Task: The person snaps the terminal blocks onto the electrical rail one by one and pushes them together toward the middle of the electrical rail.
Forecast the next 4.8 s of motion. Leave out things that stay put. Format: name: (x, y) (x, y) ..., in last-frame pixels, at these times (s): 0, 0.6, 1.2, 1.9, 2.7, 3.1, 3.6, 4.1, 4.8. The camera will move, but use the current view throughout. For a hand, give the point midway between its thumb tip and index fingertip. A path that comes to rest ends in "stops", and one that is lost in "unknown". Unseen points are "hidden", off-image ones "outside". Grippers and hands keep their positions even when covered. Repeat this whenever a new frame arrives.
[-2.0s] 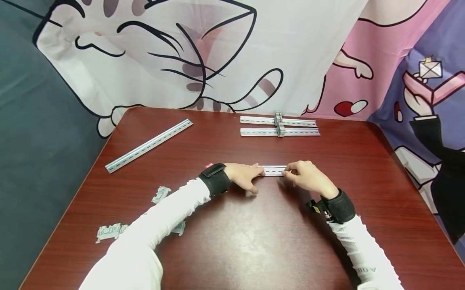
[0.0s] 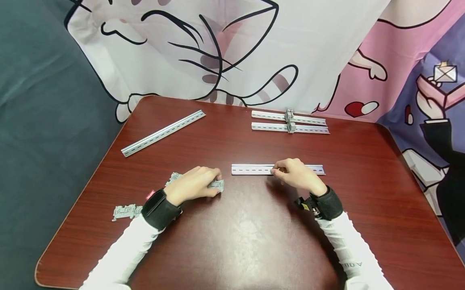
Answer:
gray terminal block: (215, 185) (239, 172) (245, 165) (239, 166) stops
gray terminal block: (174, 179) (174, 179) (174, 179) (174, 179) (174, 179) (174, 179) (174, 180) (174, 182) (197, 171)
left hand: (211, 186) (235, 173) (224, 176) (226, 180) (226, 181) (223, 180) (191, 166) (174, 172) (193, 170)
right hand: (266, 173) (238, 170) (242, 168) (233, 173) (233, 172) (233, 172) (234, 171) (239, 168) (240, 164)

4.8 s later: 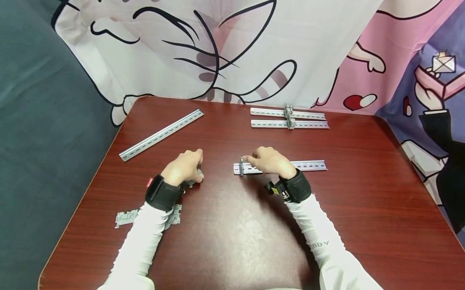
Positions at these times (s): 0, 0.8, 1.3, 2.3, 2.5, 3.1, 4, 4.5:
gray terminal block: (198, 173) (231, 168) (246, 160) (253, 165) (252, 166) (252, 166) hidden hidden
left hand: (194, 172) (225, 164) (231, 164) (232, 179) (232, 179) (232, 180) (232, 179) (182, 192)
right hand: (243, 164) (227, 162) (239, 158) (249, 165) (247, 168) (249, 172) stops

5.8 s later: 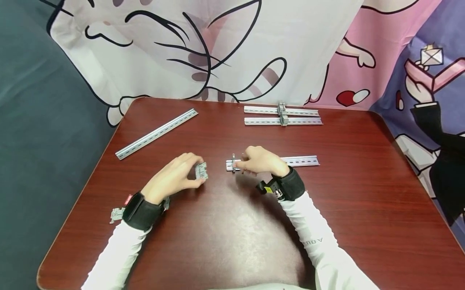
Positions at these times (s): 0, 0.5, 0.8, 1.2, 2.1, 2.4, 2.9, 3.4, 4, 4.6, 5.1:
gray terminal block: (201, 171) (230, 160) (245, 154) (284, 156) (290, 160) (290, 160) (288, 159) (281, 159) (273, 159) stops
left hand: (198, 173) (226, 159) (225, 155) (220, 169) (225, 174) stops
right hand: (234, 168) (227, 159) (242, 155) (279, 154) (287, 157) (284, 157) (286, 159) (279, 160) (269, 161) (241, 158) (237, 163)

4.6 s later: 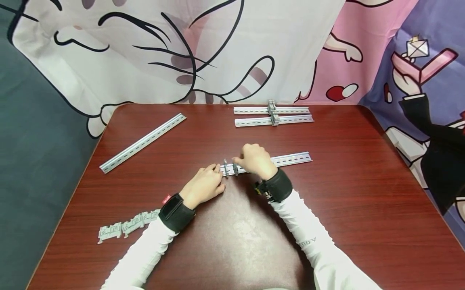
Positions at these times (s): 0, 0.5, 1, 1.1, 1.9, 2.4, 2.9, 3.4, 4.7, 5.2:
gray terminal block: (226, 168) (226, 168) (226, 168) (226, 168) (226, 168) (226, 168) (226, 168) (225, 166) (239, 163) (248, 161)
gray terminal block: (235, 168) (235, 164) (237, 163) (238, 163) (252, 161) (261, 159) (262, 161) (262, 161) hidden hidden
right hand: (233, 162) (229, 168) (233, 167) (234, 167) (248, 162) (257, 157) (254, 153) (221, 170) (234, 167) (246, 163)

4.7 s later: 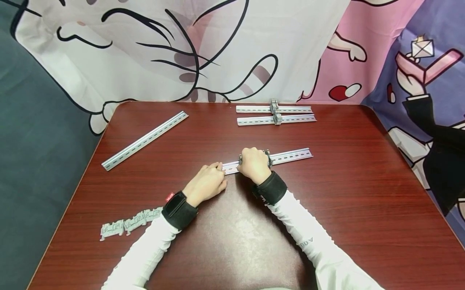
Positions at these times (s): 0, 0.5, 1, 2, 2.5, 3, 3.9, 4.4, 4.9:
slotted metal rail: (267, 161) (267, 161) (267, 161) (271, 160) (279, 151) (281, 141) (282, 133) stops
gray terminal block: (241, 162) (250, 160) (259, 159) (268, 158) (276, 149) (278, 138) (278, 131) stops
gray terminal block: hidden hidden hidden (270, 158) (278, 148) (280, 137) (280, 131) stops
left hand: (216, 181) (217, 181) (217, 180) (189, 156) (189, 161) (188, 162) (181, 166) (148, 148) (148, 152)
right hand: (237, 166) (249, 162) (256, 159) (267, 154) (275, 146) (278, 137) (278, 129) (282, 133) (297, 140)

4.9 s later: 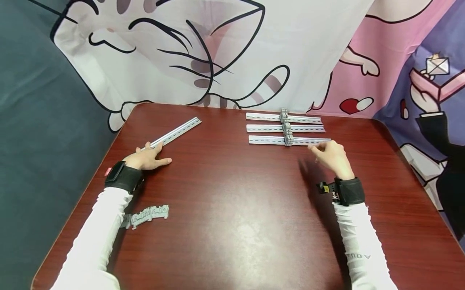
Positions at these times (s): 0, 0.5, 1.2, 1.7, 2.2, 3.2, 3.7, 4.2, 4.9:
slotted metal rail: (161, 142) (174, 150) (193, 157) (212, 160) (239, 168) (259, 169) (268, 170) stops
left hand: (160, 151) (166, 162) (185, 167) (204, 171) (232, 181) unknown
right hand: (304, 148) (301, 146) (303, 140) (306, 143) (307, 147) (305, 154) (301, 158) (297, 161) (297, 163)

